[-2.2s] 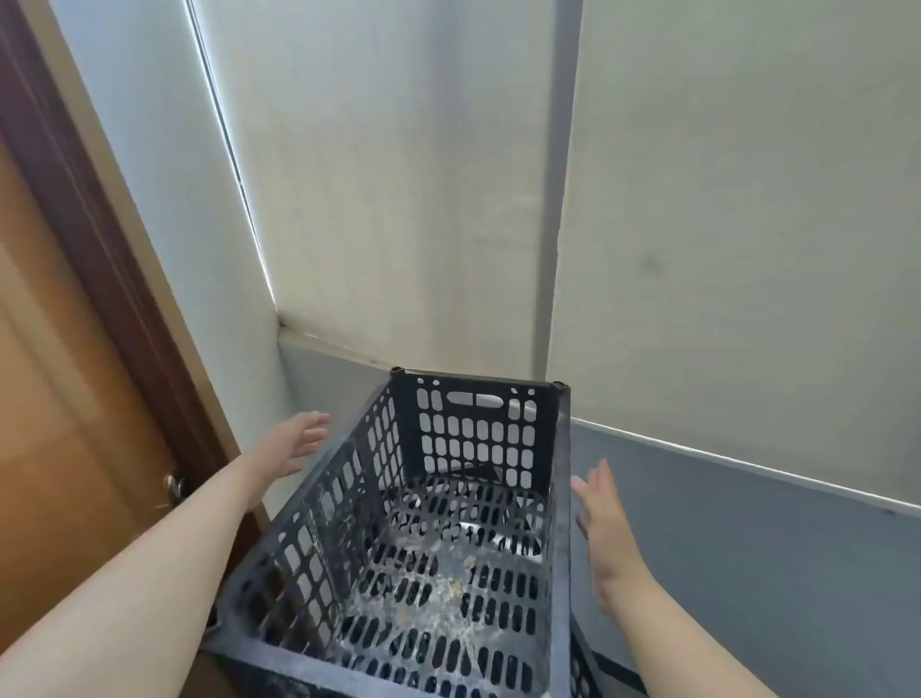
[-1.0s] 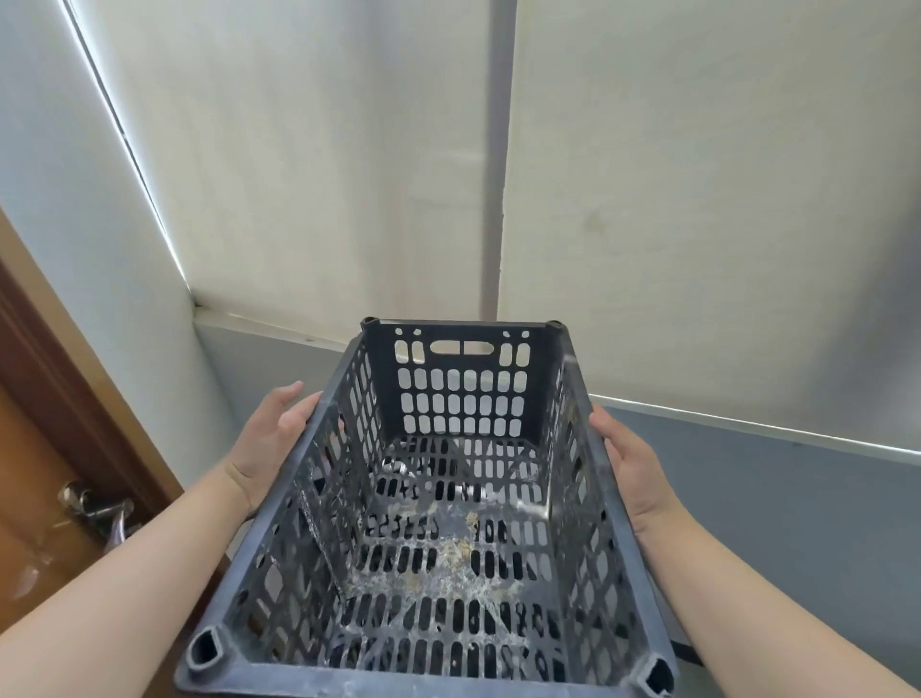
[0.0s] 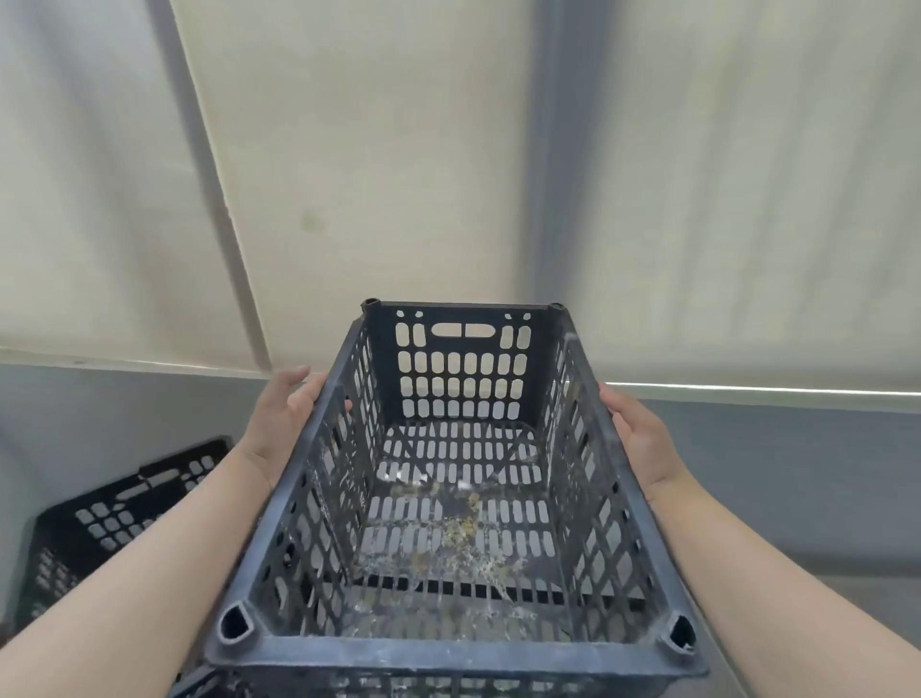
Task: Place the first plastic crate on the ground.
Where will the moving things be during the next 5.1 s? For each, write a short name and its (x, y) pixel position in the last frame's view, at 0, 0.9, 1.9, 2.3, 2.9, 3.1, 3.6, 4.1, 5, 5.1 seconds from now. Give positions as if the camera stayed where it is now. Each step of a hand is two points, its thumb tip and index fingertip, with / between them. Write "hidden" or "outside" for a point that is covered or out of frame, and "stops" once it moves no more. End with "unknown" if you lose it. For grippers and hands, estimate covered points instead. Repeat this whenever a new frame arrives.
black plastic crate with corner sockets: (458, 496) (553, 639) (677, 570) (629, 618) (593, 695) outside outside outside (556, 692) (557, 695)
left hand: (313, 370)/(351, 381) (397, 464)/(427, 465) (528, 484)/(527, 476) (517, 548)/(538, 543) (507, 620)/(512, 609) (503, 635)/(501, 621) (495, 675)/(501, 665) (505, 675)/(493, 656) (488, 639)/(484, 622) (488, 638)/(482, 621)
right hand: (590, 385)/(565, 387) (726, 519)/(683, 499) (761, 515)/(735, 486) (711, 583)/(692, 548) (658, 658)/(646, 625) (644, 670)/(633, 639) outside/(612, 665) outside/(611, 671) (607, 660)/(603, 632) (606, 659)/(604, 632)

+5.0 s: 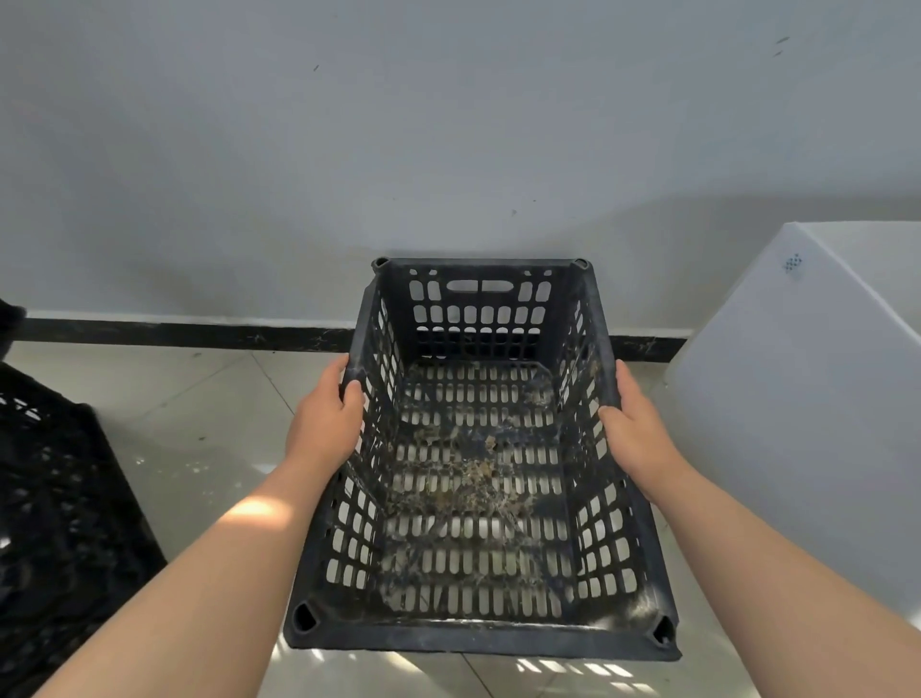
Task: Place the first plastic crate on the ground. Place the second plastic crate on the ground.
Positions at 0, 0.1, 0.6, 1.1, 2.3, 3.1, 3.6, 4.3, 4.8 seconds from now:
black plastic crate with corner sockets: (479, 461) (481, 464) (478, 460) (340, 367) stops
left hand: (351, 381)/(350, 357) (351, 380)/(347, 356) (373, 386)/(348, 341) (361, 307)/(330, 255) unknown
right hand: (603, 403)/(599, 358) (601, 401)/(600, 357) (585, 395)/(600, 357) (669, 286)/(680, 228) unknown

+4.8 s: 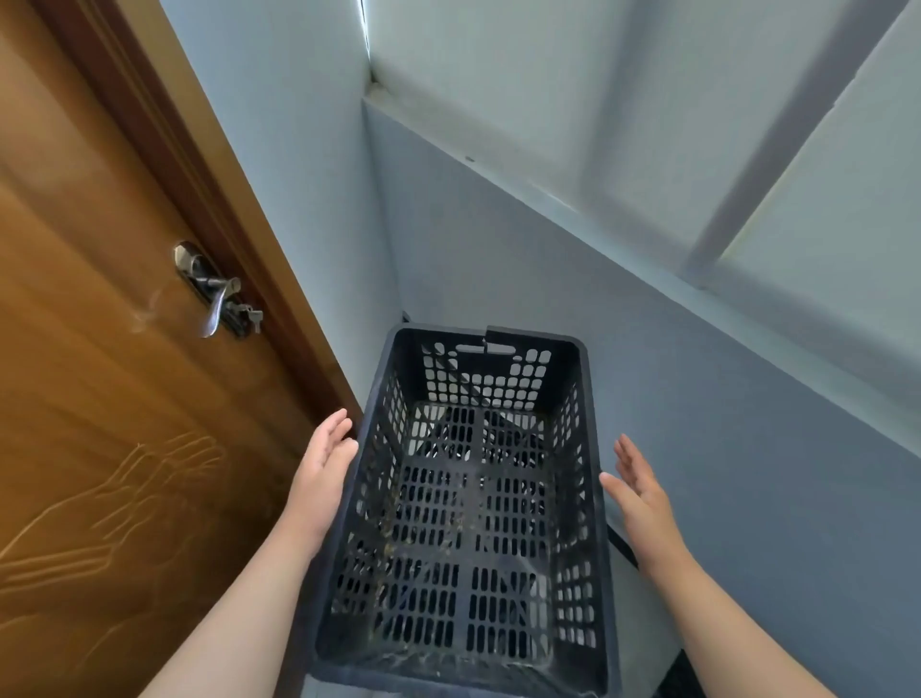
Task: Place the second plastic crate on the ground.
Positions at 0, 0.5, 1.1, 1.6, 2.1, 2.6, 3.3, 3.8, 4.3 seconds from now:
black plastic crate with cracked rim: (472, 511) (469, 514) (469, 516) (468, 506) (470, 470) (495, 452) (608, 524) (645, 644) outside
left hand: (350, 435)/(347, 409) (364, 449)/(379, 433) (363, 441)/(388, 434) (331, 415)/(370, 416) (299, 365)/(339, 346) (279, 316)/(327, 313) (389, 365)/(447, 374) (443, 426)/(520, 455) (722, 634)/outside
right hand: (602, 475)/(620, 436) (582, 493)/(583, 449) (576, 498)/(575, 460) (593, 488)/(584, 439) (660, 427)/(624, 382) (738, 372)/(684, 316) outside/(857, 385) outside outside

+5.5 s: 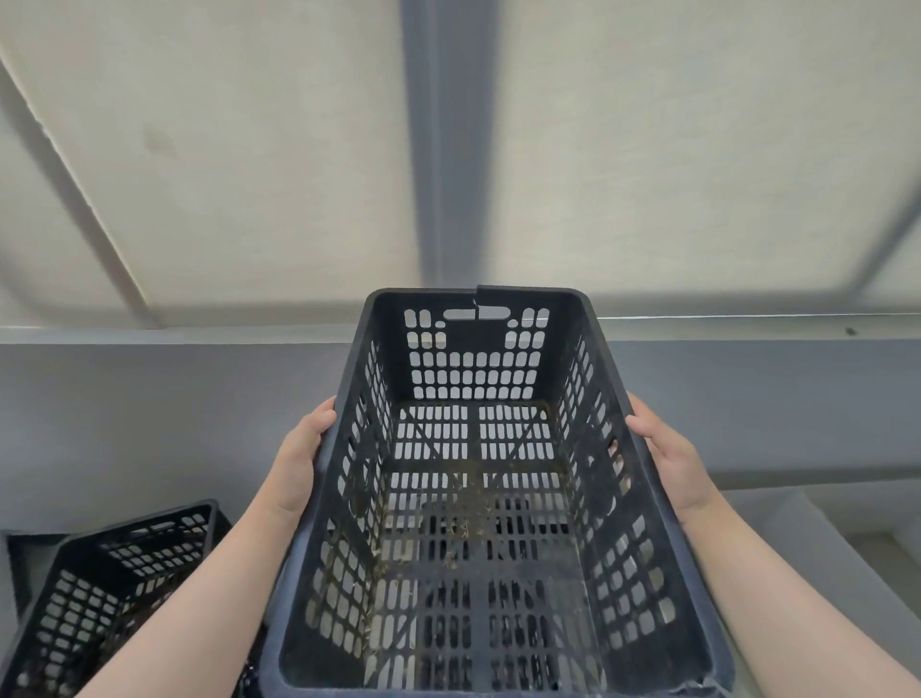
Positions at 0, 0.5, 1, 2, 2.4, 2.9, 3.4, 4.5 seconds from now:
black plastic crate with cracked rim: (482, 504) (434, 496) (472, 506) (482, 532) (482, 543) (483, 549) stops
left hand: (338, 410)/(375, 414) (322, 426)/(350, 413) (373, 462)/(390, 458) (401, 520)/(417, 513) (403, 535)/(414, 525) (413, 535)/(416, 530) (419, 538)/(415, 529) (428, 541)/(409, 516)
right hand: (624, 418)/(593, 395) (573, 446)/(558, 425) (574, 476)/(558, 455) (556, 524)/(549, 507) (551, 524)/(552, 512) (550, 531)/(553, 520) (552, 531)/(551, 522) (552, 535)/(560, 513)

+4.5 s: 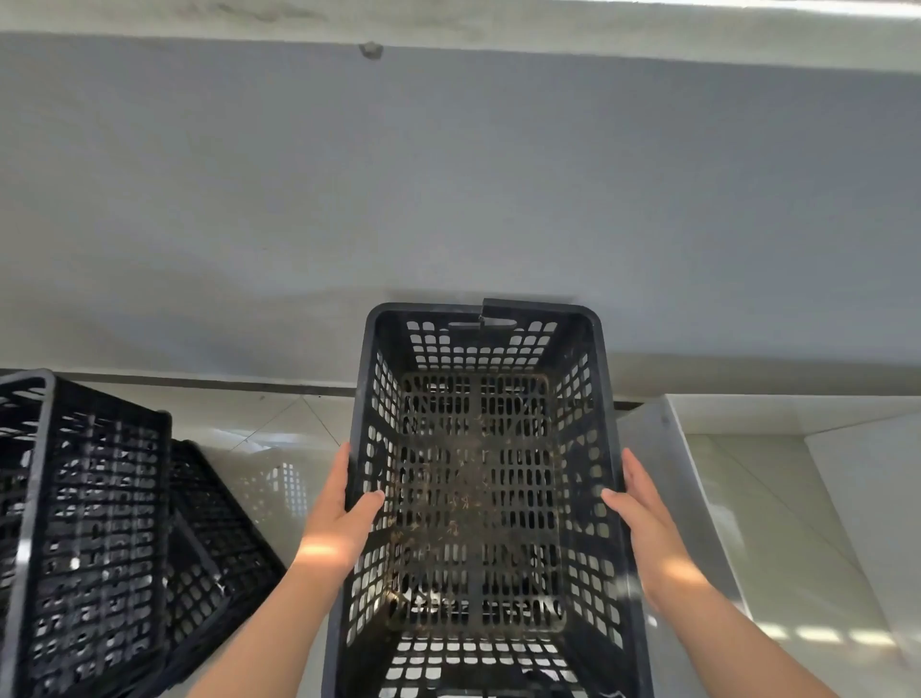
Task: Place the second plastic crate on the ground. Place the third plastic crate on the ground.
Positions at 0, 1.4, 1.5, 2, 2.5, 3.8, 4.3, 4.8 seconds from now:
black plastic crate with cracked rim: (482, 504) (343, 459) stops

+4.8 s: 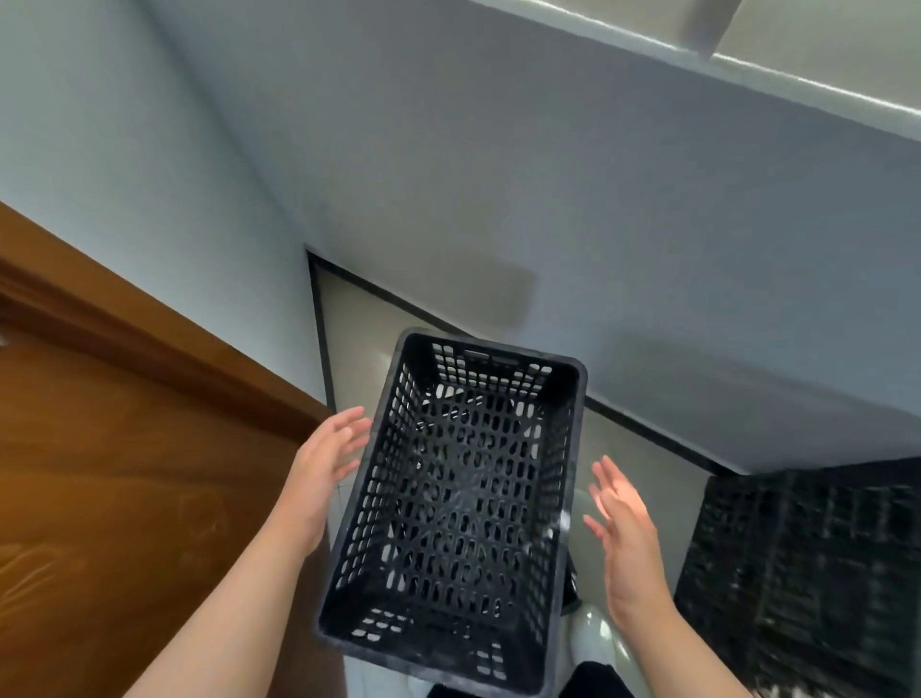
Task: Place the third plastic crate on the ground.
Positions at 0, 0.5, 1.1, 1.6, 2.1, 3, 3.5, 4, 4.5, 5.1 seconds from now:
black plastic crate with smooth rounded rim: (460, 504) (460, 504) (464, 502) (474, 503) (483, 484) (692, 468) outside hidden hidden hidden
left hand: (351, 422)/(370, 408) (352, 436)/(361, 426) (379, 457)/(396, 445) (365, 460)/(377, 438) (216, 461)/(301, 427) unknown
right hand: (605, 489)/(603, 457) (577, 503)/(590, 472) (553, 496)/(570, 463) (590, 503)/(600, 455) (715, 485)/(723, 385) unknown

